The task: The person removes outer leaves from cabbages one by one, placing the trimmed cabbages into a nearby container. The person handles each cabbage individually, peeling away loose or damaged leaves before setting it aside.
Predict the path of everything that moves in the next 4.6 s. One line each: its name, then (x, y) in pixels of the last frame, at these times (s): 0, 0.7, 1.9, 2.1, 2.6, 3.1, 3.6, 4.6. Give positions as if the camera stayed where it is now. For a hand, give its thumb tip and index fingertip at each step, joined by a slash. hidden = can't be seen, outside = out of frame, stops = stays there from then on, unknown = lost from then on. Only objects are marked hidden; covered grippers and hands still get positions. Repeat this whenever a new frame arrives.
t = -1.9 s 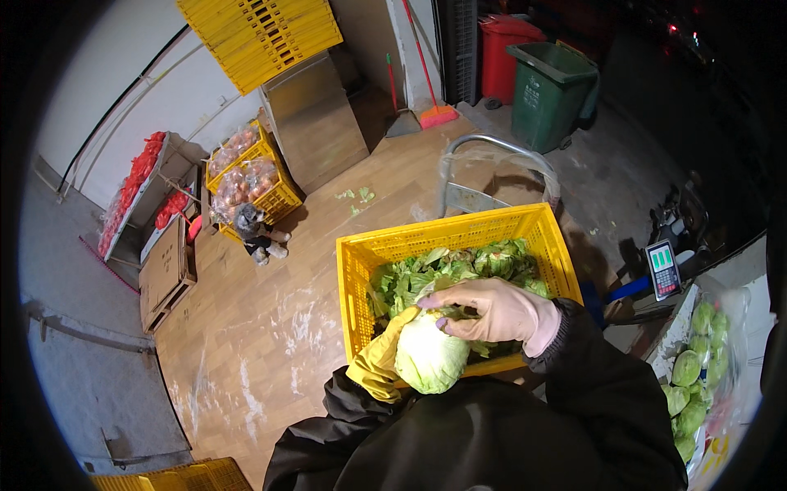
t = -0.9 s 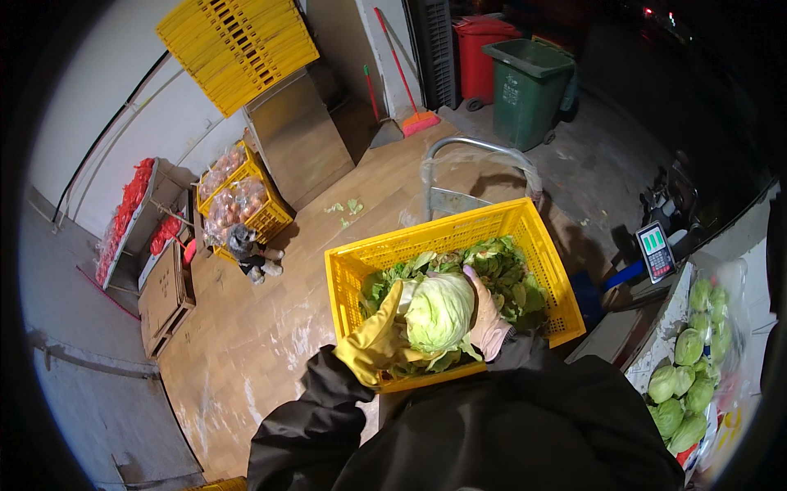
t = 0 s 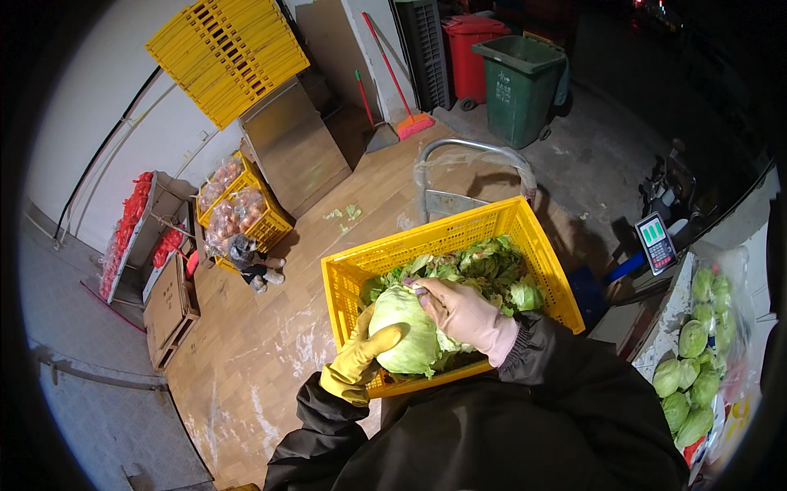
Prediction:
pale green cabbage: (405, 330) (415, 330) (468, 337) (484, 333) (445, 355) (403, 335) (409, 360) (360, 328)
left hand: (393, 333)/(394, 300) (404, 337)/(412, 301) (466, 322)/(482, 322) (478, 309)/(497, 308) (415, 320)/(452, 311) (377, 312)/(400, 303) (385, 326)/(409, 321) (369, 334)/(373, 309)
right hand: (419, 303)/(416, 282) (429, 292)/(431, 270) (503, 304)/(497, 307) (563, 297)/(556, 300) (478, 306)/(474, 294) (424, 361)/(396, 307) (421, 356)/(388, 336) (421, 343)/(417, 333)

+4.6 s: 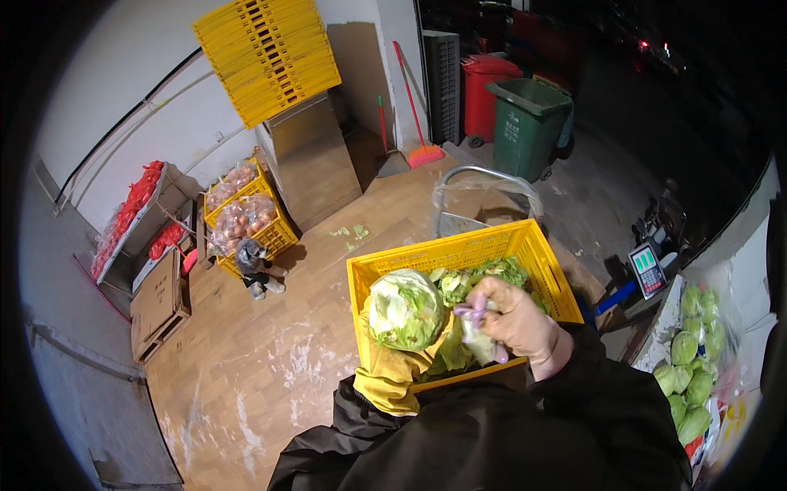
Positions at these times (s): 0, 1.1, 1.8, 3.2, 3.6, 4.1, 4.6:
pale green cabbage: (405, 311) (414, 306) (442, 327) (448, 347) (450, 359) (440, 364) (462, 378)
left hand: (416, 314)/(416, 294) (381, 306)/(408, 280) (411, 307)/(450, 295) (425, 309)/(453, 306) (433, 321)/(459, 315) (432, 330)/(460, 323) (440, 347)/(471, 341)
right hand: (471, 317)/(469, 306) (438, 315)/(439, 286) (520, 203)/(513, 206) (447, 314)/(437, 290) (439, 315)/(436, 315) (463, 368)/(425, 323) (454, 299)/(443, 277)

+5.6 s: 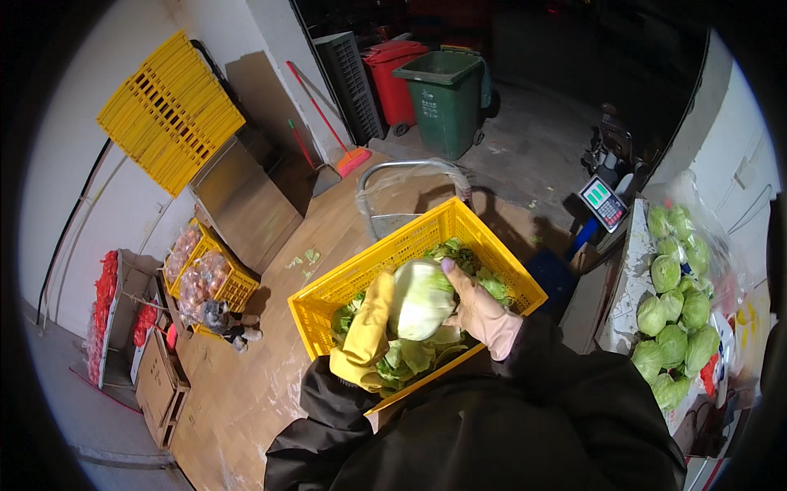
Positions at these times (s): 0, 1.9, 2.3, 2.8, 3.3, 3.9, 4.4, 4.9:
pale green cabbage: (422, 300) (678, 318) stops
leafy green cabbage: hidden hidden (432, 270) (432, 270) (435, 270) (448, 300) (416, 305) (350, 321)
left hand: (388, 280)/(394, 270) (401, 325)/(412, 337) (433, 322)/(418, 293) (377, 351)/(377, 344) (396, 335)/(380, 326) (414, 305)/(419, 304) (399, 311)/(394, 301) (328, 310)/(343, 297)
right hand: (450, 260)/(427, 269) (684, 318)/(694, 305) (575, 278)/(573, 263) (398, 382)/(403, 371) (428, 274)/(443, 252) (450, 308)/(459, 312) (445, 276)/(432, 274) (392, 286)/(385, 282)

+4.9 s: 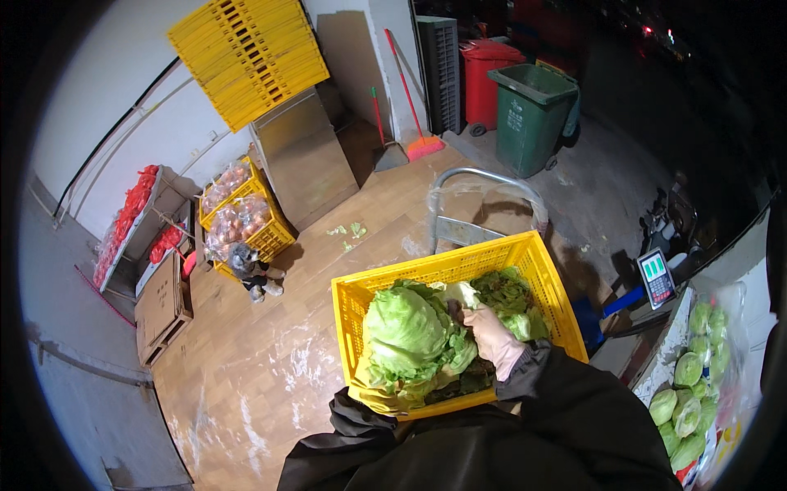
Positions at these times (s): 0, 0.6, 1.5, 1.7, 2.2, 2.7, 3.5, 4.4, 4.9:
leafy green cabbage: (405, 331) (393, 324) (408, 367) (375, 344) (385, 348) (338, 341) (420, 378) (416, 340) (427, 355)
left hand: (387, 316)/(404, 303) (362, 320)/(381, 299) (378, 357)/(394, 326) (319, 346)/(356, 316) (337, 361)/(354, 319) (336, 335)/(354, 318) (375, 334)/(415, 331) (393, 347)/(395, 315) (405, 345)/(411, 321)
right hand: (455, 304)/(447, 297) (465, 312)/(466, 315) (459, 304)/(451, 292) (470, 303)/(457, 289) (426, 344)/(436, 345) (462, 340)/(463, 325) (445, 278)/(441, 280) (428, 364)/(447, 294) (454, 300)/(446, 301)

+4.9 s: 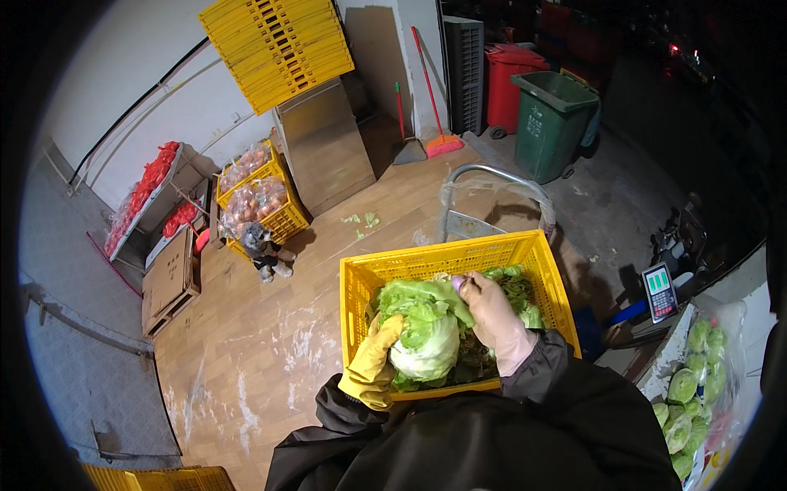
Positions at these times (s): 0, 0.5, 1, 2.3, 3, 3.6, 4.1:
leafy green cabbage: (422, 334) (432, 322) (396, 325) (459, 314) (453, 328) (445, 347) (436, 351)
left hand: (400, 320)/(410, 300) (388, 302)/(423, 296) (453, 329)/(427, 288) (445, 315)/(442, 284) (422, 301)/(429, 297) (424, 338)/(426, 306) (411, 316)/(424, 309)
right hand: (453, 284)/(445, 284) (471, 292)/(448, 283) (510, 273)/(498, 268) (469, 299)/(459, 270) (486, 292)/(472, 284) (464, 315)/(460, 298) (459, 326)/(452, 313)

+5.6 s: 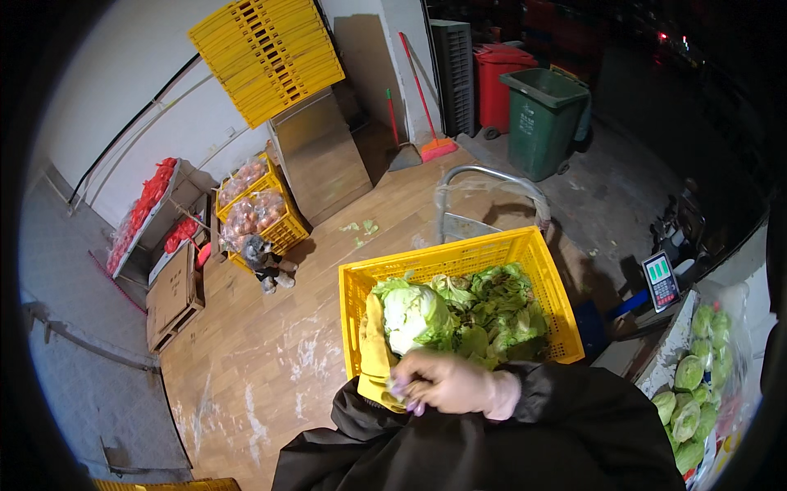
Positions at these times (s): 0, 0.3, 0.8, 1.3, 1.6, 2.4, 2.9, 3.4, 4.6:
leafy green cabbage: (414, 319) (408, 333) (426, 375) (424, 357) (426, 366) (406, 325) (403, 319) (392, 320) (411, 317)
left hand: (369, 303)/(394, 296) (367, 299)/(402, 294) (416, 331)/(429, 332) (410, 329)/(418, 316) (416, 337)/(425, 312) (363, 302)/(390, 294) (357, 310)/(376, 299) (342, 315)/(370, 294) (402, 328)/(402, 305)
right hand: (408, 393)/(403, 387) (468, 333)/(457, 313) (442, 361)/(438, 357) (445, 343)/(438, 314) (423, 362)/(410, 354) (458, 308)/(459, 304) (432, 335)/(437, 324) (440, 315)/(455, 294) (451, 322)/(447, 304)

